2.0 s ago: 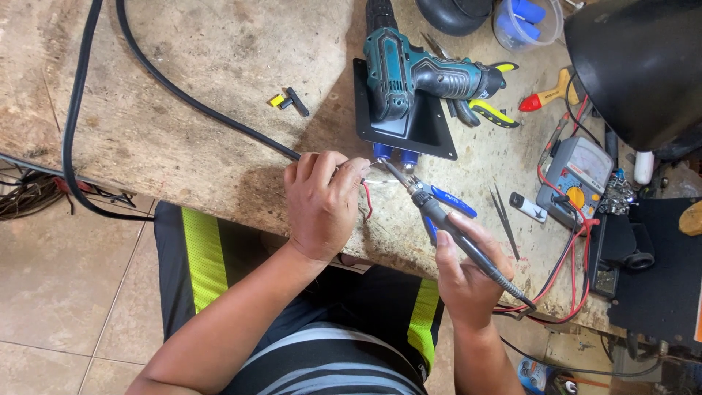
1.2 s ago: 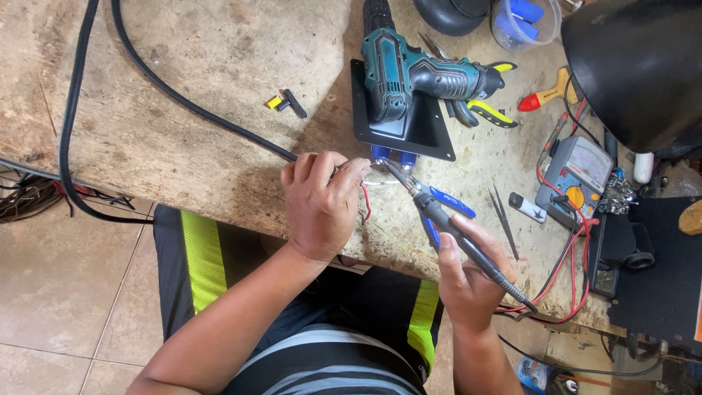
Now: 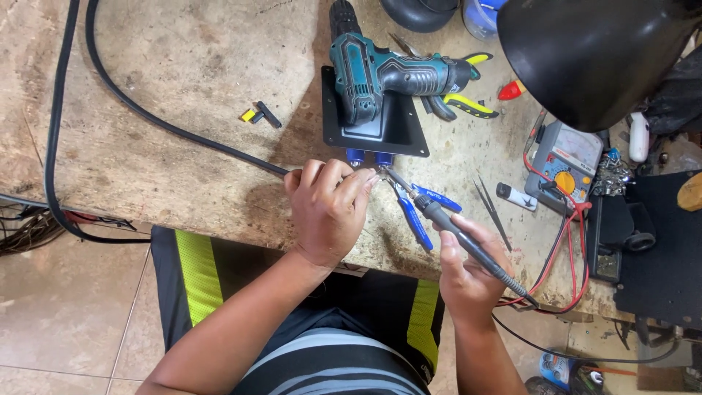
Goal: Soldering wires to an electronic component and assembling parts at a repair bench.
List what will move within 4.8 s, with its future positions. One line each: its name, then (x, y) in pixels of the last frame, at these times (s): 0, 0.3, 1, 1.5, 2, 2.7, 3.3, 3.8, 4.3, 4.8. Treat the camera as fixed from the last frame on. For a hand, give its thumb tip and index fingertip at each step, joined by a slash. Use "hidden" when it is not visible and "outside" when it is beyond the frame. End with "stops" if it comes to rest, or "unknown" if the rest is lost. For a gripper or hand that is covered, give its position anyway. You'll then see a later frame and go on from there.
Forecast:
grey soldering iron: (455, 232) (461, 233) (672, 306) (659, 280) (649, 259) stops
black terminal plate with two blue sockets: (375, 121) (375, 121) (375, 121) (375, 121) (375, 121) (376, 118) (362, 42) (318, 67) (280, 164) (308, 152)
teal cordless drill: (371, 70) (371, 70) (371, 70) (371, 70) (371, 70) (372, 60) outside (399, 28) (384, 39) (384, 39)
thin solder wire: (376, 176) (379, 175) (338, 236) (305, 285) (288, 282) (298, 279) (295, 178) (263, 110) (253, 130) (288, 151)
left hand: (364, 174)/(373, 174) (368, 176)/(372, 174) (341, 218)/(325, 228) (329, 179)/(320, 203) (325, 163)/(312, 187) (337, 136)/(331, 154) outside/(312, 21) outside (354, 110)/(330, 95) (384, 117)/(368, 95)
right hand: (444, 234)/(454, 217) (456, 242)/(466, 225) (679, 322)/(679, 319) (664, 295)/(668, 290) (607, 291)/(632, 285) (386, 84)/(385, 38) (402, 41)/(402, 1) (405, 64)/(408, 19) (509, 205)/(513, 205) (658, 266)/(641, 257)

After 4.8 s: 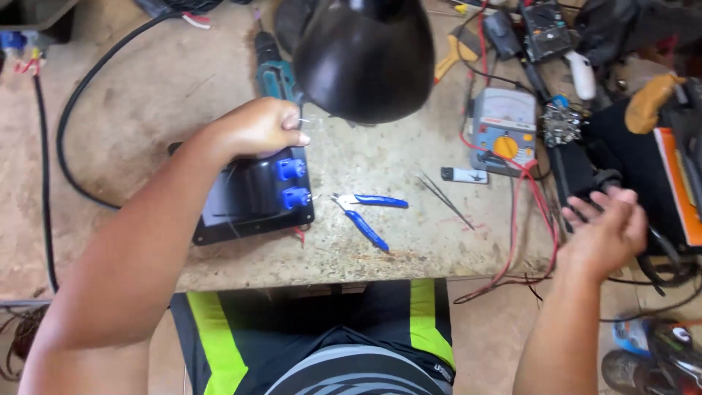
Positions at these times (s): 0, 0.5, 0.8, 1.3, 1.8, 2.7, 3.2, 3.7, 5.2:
grey soldering iron: (616, 194) (629, 203) (538, 229) (397, 201) (395, 198) (399, 203) (398, 204) (426, 203) (489, 220)
black terminal plate with two blue sockets: (252, 192) (266, 186) (266, 184) (269, 187) (269, 188) (267, 188) (267, 188) (264, 189) (238, 225)
thin solder wire: (228, 197) (243, 215) (244, 220) (242, 225) (244, 225) (244, 225) (244, 225) (242, 224) hidden
left hand: (307, 142)/(282, 129) (310, 134)/(289, 128) (310, 135)/(289, 130) (304, 138)/(288, 135) (307, 138)/(289, 136) (306, 140)/(291, 137) (307, 139)/(294, 138) (306, 140)/(290, 136) (289, 177)/(252, 156)
right hand: (625, 196)/(611, 191) (647, 228)/(641, 221) (564, 243)/(543, 230) (402, 200)/(393, 193) (399, 196)/(389, 190) (402, 204)/(394, 196) (399, 206)/(391, 197) (438, 209)/(430, 198) (511, 230)/(502, 222)

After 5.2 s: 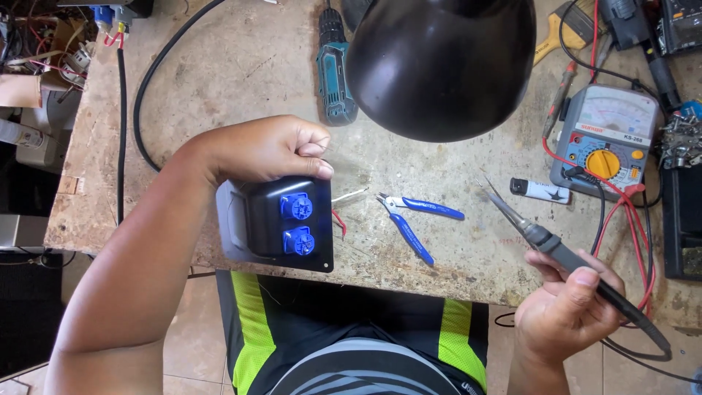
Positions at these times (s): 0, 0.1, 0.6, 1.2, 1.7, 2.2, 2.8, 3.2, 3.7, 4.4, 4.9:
grey soldering iron: (562, 255) (584, 259) (640, 274) (643, 276) (632, 276) (581, 263) (487, 241) (517, 242) (528, 256) (646, 294) (658, 299)
black terminal plate with two blue sockets: (276, 219) (287, 220) (297, 228) (320, 184) (290, 170) (291, 158) (306, 154) (312, 170) (296, 174) stops
left hand: (332, 176)/(295, 152) (325, 177)/(284, 151) (295, 176)/(253, 167) (288, 129)/(245, 141) (291, 148)/(292, 168) (333, 155)/(334, 164) (296, 209)/(291, 205) (283, 221)/(275, 244) (249, 224)/(223, 247) (472, 203)/(465, 199) (479, 142)/(481, 141)
right hand: (589, 272)/(579, 257) (611, 276)/(597, 265) (664, 294)/(655, 275) (675, 299)/(666, 278) (658, 293)/(649, 274) (599, 278)/(596, 262) (484, 247)/(491, 235) (518, 248)/(528, 235) (527, 262)/(540, 247) (637, 306)/(657, 288) (660, 308)/(670, 295)

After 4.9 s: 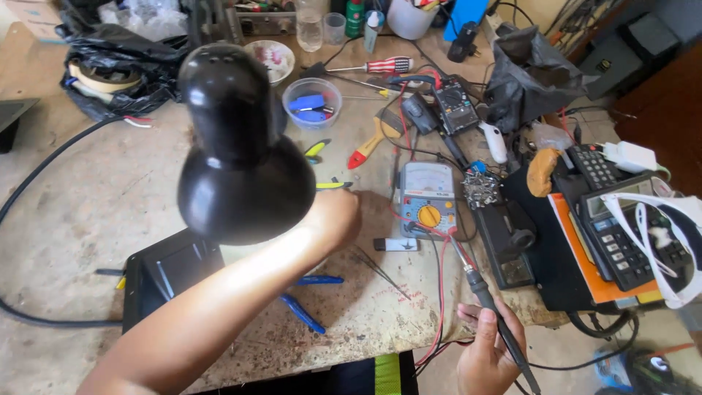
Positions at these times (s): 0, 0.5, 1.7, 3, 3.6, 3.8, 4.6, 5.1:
grey soldering iron: (488, 305) (505, 323) outside (645, 342) outside (368, 363) (302, 337) (293, 342)
black and yellow desoldering pump: (452, 147) (452, 147) (431, 202) (335, 341) outside outside outside (71, 394)
left hand: (344, 211)/(349, 210) (435, 149)/(451, 148) (421, 218)/(413, 193) (329, 355)/(352, 323) outside outside outside (93, 391)/(96, 362)
right hand: (489, 312)/(495, 299) (503, 333)/(514, 319) outside (608, 321)/(668, 340) outside (367, 363)/(362, 354) (289, 342)/(294, 319) (280, 345)/(285, 322)

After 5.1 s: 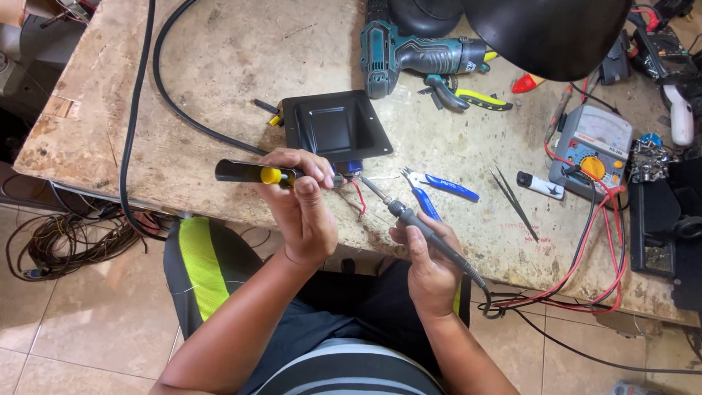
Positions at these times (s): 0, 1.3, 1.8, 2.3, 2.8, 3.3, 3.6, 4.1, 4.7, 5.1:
grey soldering iron: (426, 232) (420, 233) (423, 237) (423, 234) (425, 234) (425, 236) (439, 239) (448, 222) (462, 240) (467, 191)
black terminal plate with two blue sockets: (335, 127) (335, 127) (335, 127) (335, 127) (335, 127) (335, 127) (335, 127) (335, 127) (347, 125) (340, 95)
black and yellow desoldering pump: (280, 176) (304, 176) (282, 173) (278, 174) (296, 163) (315, 168) (264, 175) (272, 158) (323, 102) (340, 41)
thin solder wire: (203, 287) hidden hidden hidden hidden hidden hidden hidden (261, 281) (251, 276)
left hand: (301, 181)/(298, 159) (328, 185)/(323, 164) (316, 181)/(311, 172) (278, 174)/(309, 184) (325, 164)/(317, 154) (342, 168)/(338, 163) (284, 190)/(300, 187) (299, 168)/(290, 149) (362, 122)/(340, 121) (378, 84)/(340, 59)
right hand: (412, 230)/(421, 211) (406, 233)/(415, 215) (412, 240)/(418, 223) (412, 235)/(417, 217) (412, 236)/(418, 219) (413, 237)/(419, 220) (432, 242)/(439, 228) (436, 227)/(449, 209) (449, 241)/(456, 226) (452, 187)/(461, 174)

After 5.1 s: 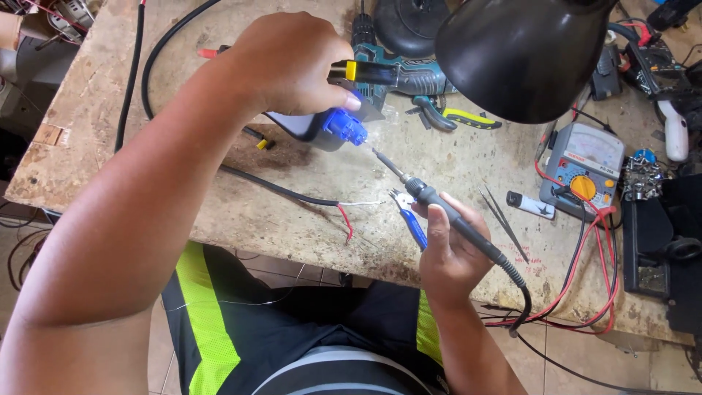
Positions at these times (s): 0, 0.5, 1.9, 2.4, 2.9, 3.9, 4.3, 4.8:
grey soldering iron: (448, 215) (440, 209) (461, 228) (485, 255) (502, 251) (573, 270) (587, 281) (588, 279)
black terminal plate with two blue sockets: (324, 115) (328, 119) (317, 116) (319, 133) (328, 112) (336, 128) (339, 125) (338, 145)
black and yellow desoldering pump: (318, 66) (325, 73) (317, 64) (286, 99) (253, 94) (284, 96) (288, 91) (296, 198)
thin solder wire: (230, 303) (241, 302) (242, 304) (240, 301) (240, 304) (246, 300) (248, 298) hidden
left hand: (358, 108)/(320, 83) (365, 112)/(328, 92) (348, 107)/(308, 87) (313, 129)/(294, 117) (294, 114)/(287, 110) (314, 120)/(312, 109) (319, 114)/(315, 111) (304, 169)/(296, 170)
right hand: (433, 212)/(441, 198) (419, 206)/(430, 190) (443, 222)/(459, 209) (463, 249)/(480, 236) (485, 243)/(495, 230) (567, 268)/(574, 257) (583, 275)/(590, 264) (583, 275)/(590, 263)

